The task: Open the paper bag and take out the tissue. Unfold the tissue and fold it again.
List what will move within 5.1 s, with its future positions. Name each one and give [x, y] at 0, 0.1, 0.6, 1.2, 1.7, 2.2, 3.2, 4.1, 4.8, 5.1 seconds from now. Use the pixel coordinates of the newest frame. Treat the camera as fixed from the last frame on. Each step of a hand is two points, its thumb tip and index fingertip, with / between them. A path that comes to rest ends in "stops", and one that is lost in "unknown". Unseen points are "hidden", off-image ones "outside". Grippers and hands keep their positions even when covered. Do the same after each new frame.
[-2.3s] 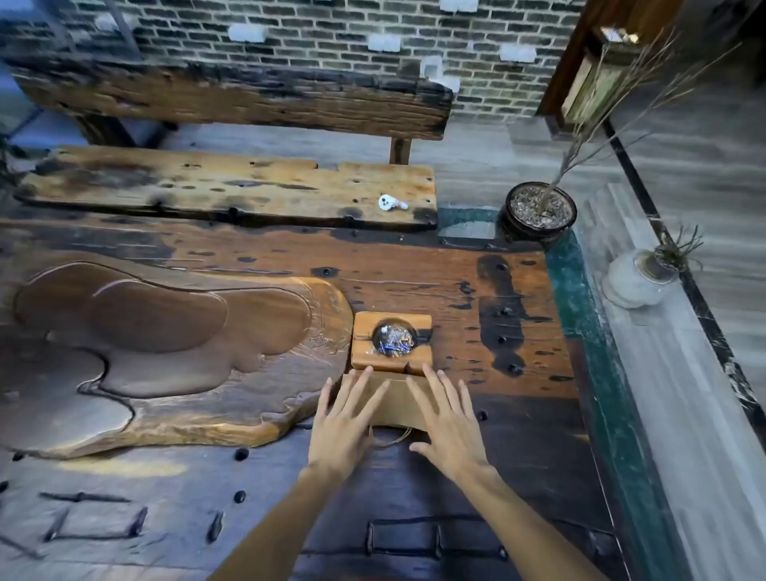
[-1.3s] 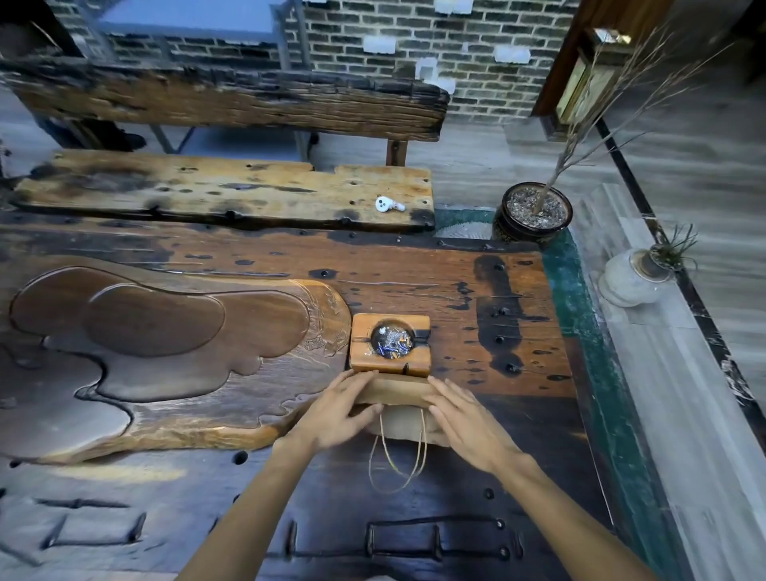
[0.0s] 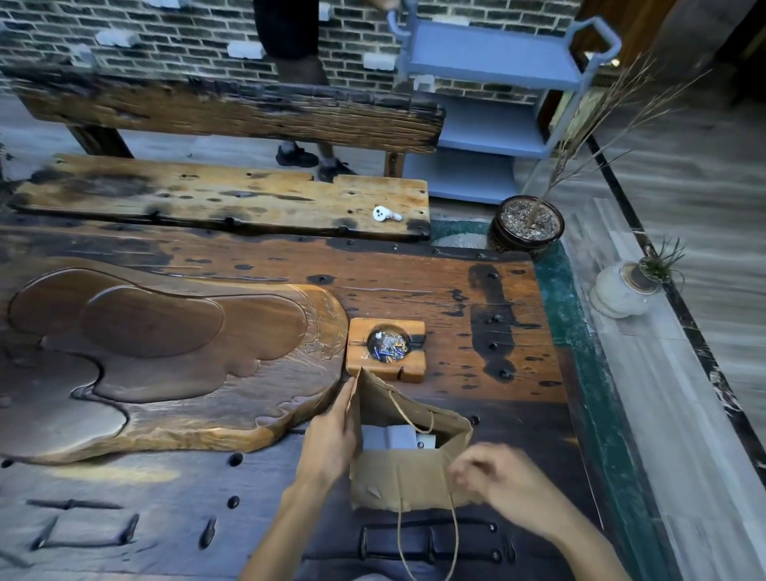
brown paper bag: [407, 450] [407, 453] [406, 449] [416, 440] [425, 443] [426, 449] [469, 509] stops
white tissue: [389, 438] [389, 438] [389, 438] [389, 438] [394, 452] [398, 452] [504, 532] [558, 480] [539, 485] [549, 472]
left hand: [349, 407]/[355, 373] [351, 410]/[358, 372] [346, 419]/[353, 375] [350, 413]/[353, 378] [363, 428]/[362, 386] [361, 435]/[363, 389] [421, 388]/[430, 363] [463, 359]/[482, 344] [446, 355]/[455, 347] [422, 351]/[442, 345]
right hand: [460, 470]/[448, 481] [435, 467]/[417, 467] [430, 436]/[426, 439] [449, 475]/[417, 422] [413, 445]/[425, 445] [424, 434]/[431, 432] [476, 401]/[478, 404] [512, 356]/[493, 353] [506, 361]/[497, 363] [530, 355]/[515, 331]

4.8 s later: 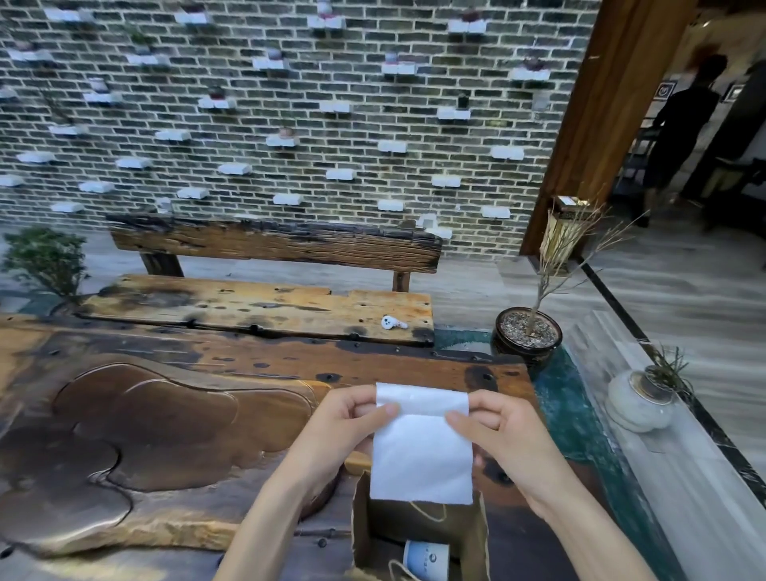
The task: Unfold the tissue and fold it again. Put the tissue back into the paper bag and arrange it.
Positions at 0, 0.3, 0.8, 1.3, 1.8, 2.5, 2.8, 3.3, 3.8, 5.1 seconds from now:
white tissue: [421, 443] [426, 433] [422, 417] [424, 418] [418, 427] [427, 418] [433, 415] [436, 411] [443, 405] [521, 539]
left hand: [402, 404]/[412, 402] [385, 402]/[400, 398] [374, 399]/[396, 395] [372, 394]/[395, 397] [376, 361]/[391, 352] [399, 355]/[411, 376] [422, 374]/[433, 375] [425, 375]/[430, 377] [425, 377]/[425, 393] [383, 517]/[380, 489]
right hand: [449, 412]/[444, 415] [464, 405]/[454, 389] [469, 410]/[452, 394] [482, 392]/[470, 388] [452, 400]/[443, 405] [440, 383]/[437, 393] [454, 367]/[444, 392] [471, 368]/[454, 389] [468, 374]/[453, 374] [514, 517]/[488, 518]

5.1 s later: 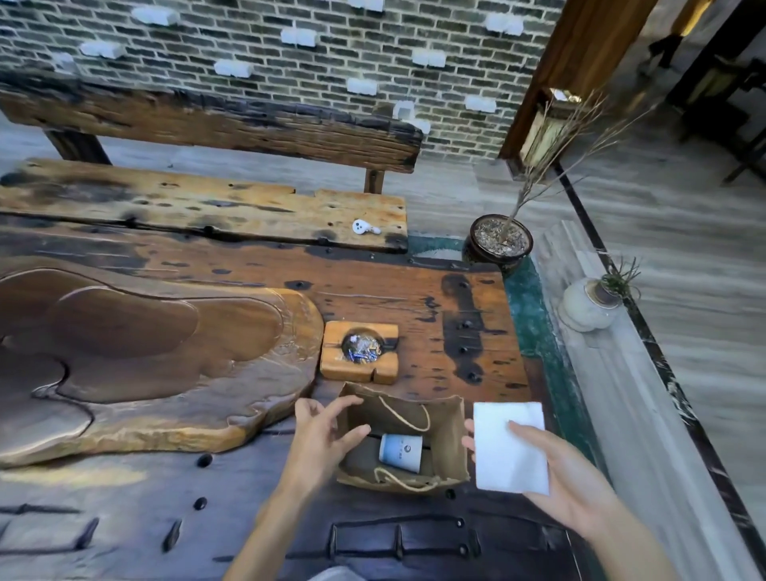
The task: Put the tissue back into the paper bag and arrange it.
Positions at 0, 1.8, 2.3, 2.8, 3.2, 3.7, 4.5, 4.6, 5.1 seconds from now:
white tissue: [510, 448] hidden [359, 448] [358, 460] [360, 457] [363, 448] [374, 446] stops
left hand: [367, 427]/[364, 401] [334, 442]/[338, 391] [335, 441]/[339, 389] [339, 437]/[339, 389] [343, 440]/[345, 389] [347, 435]/[348, 386] [353, 428]/[355, 382] stops

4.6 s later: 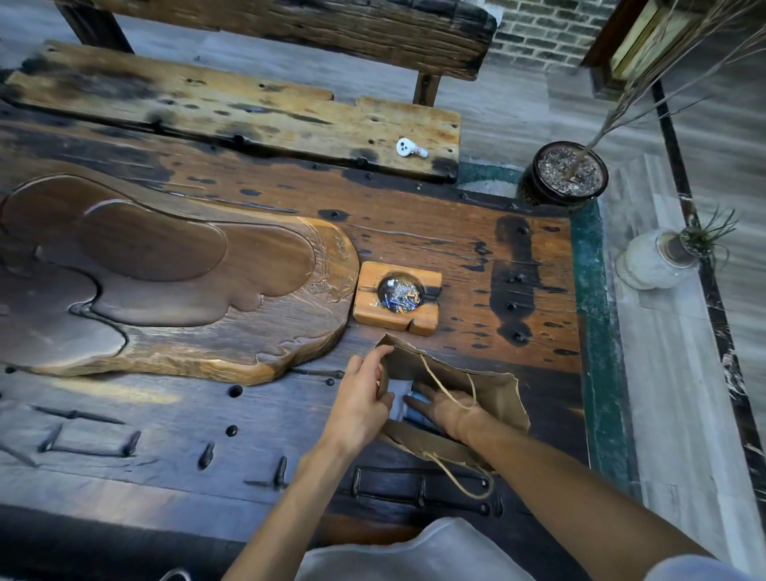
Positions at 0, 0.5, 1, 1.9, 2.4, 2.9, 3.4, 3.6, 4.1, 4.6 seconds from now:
brown paper bag: [445, 407] [444, 406] [440, 416] [447, 418] [449, 416] [453, 415] [468, 430] [474, 435] [458, 411] [454, 421]
blue and white paper cup: [419, 410] [425, 414] [438, 407] [439, 418] [441, 411] [447, 410] [454, 413] stops
left hand: [388, 393]/[394, 343] [388, 388]/[393, 339] [384, 391]/[392, 340] [387, 396]/[393, 345] [388, 399]/[392, 345] [402, 415]/[404, 355] [402, 410]/[405, 371] [395, 370]/[396, 368] [390, 336]/[401, 385] [404, 373]/[407, 385]
right hand: [406, 404]/[419, 387] [441, 409]/[429, 383] [444, 412]/[439, 403] [447, 429]/[443, 418] [426, 419]/[446, 410] [426, 406]/[455, 400] [495, 432]/[499, 442] [566, 402]/[544, 399] [543, 372]/[524, 393] [506, 399]/[501, 410]

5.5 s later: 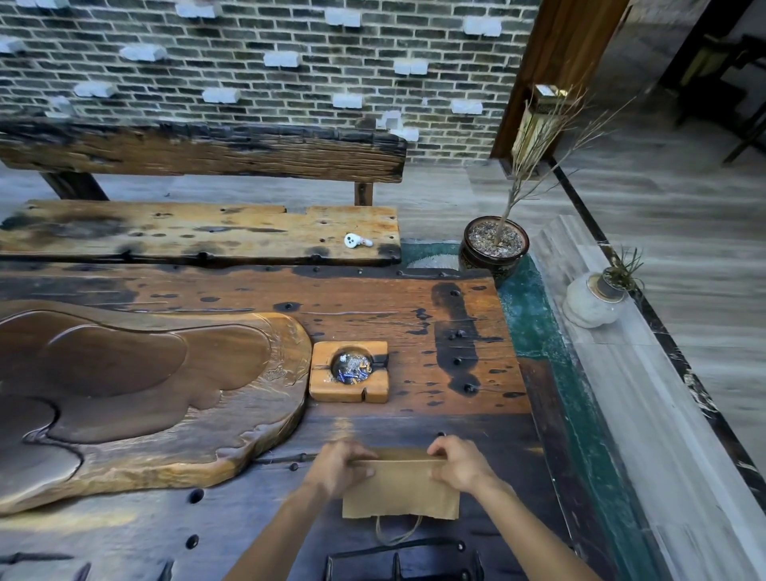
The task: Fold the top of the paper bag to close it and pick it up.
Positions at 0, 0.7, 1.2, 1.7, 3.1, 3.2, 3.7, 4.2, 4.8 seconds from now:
brown paper bag: [401, 483] [396, 481] [400, 483] [402, 485] [404, 494] [404, 487] [410, 413] [440, 316] [472, 266]
left hand: [372, 475]/[377, 463] [386, 471]/[389, 462] [375, 473]/[374, 474] [376, 477]/[376, 484] [363, 479]/[359, 489] [363, 469]/[362, 478] [361, 378]/[337, 399] [355, 258]/[319, 251] [318, 172]/[274, 165]
right hand: [430, 473]/[429, 454] [407, 469]/[413, 464] [429, 471]/[422, 466] [436, 475]/[443, 475] [451, 488]/[462, 497] [453, 481]/[459, 489] [468, 389]/[473, 399] [521, 271]/[519, 247] [564, 171]/[592, 144]

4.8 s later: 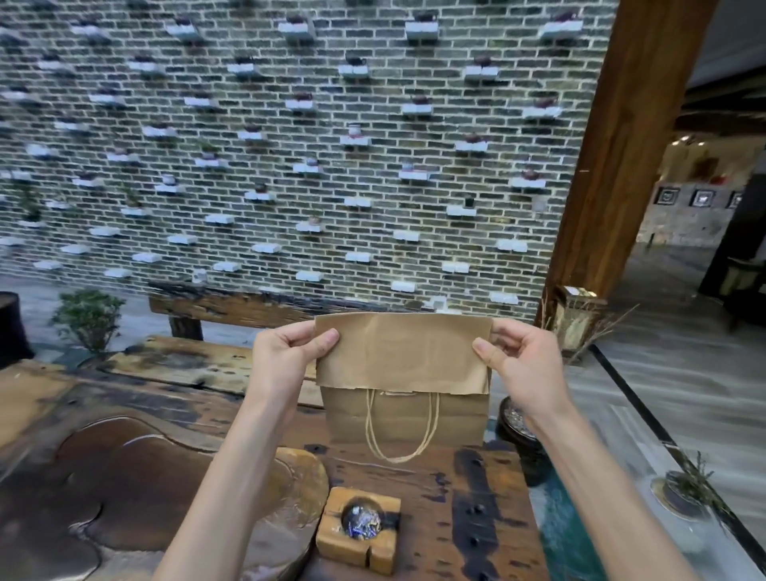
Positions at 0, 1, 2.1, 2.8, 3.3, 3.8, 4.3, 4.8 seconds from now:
brown paper bag: [405, 379] outside outside outside outside outside outside outside
left hand: [343, 331]/[329, 327] outside outside outside outside outside outside outside
right hand: [473, 344]/[471, 332] [119, 441]/[88, 428] outside outside outside outside outside outside

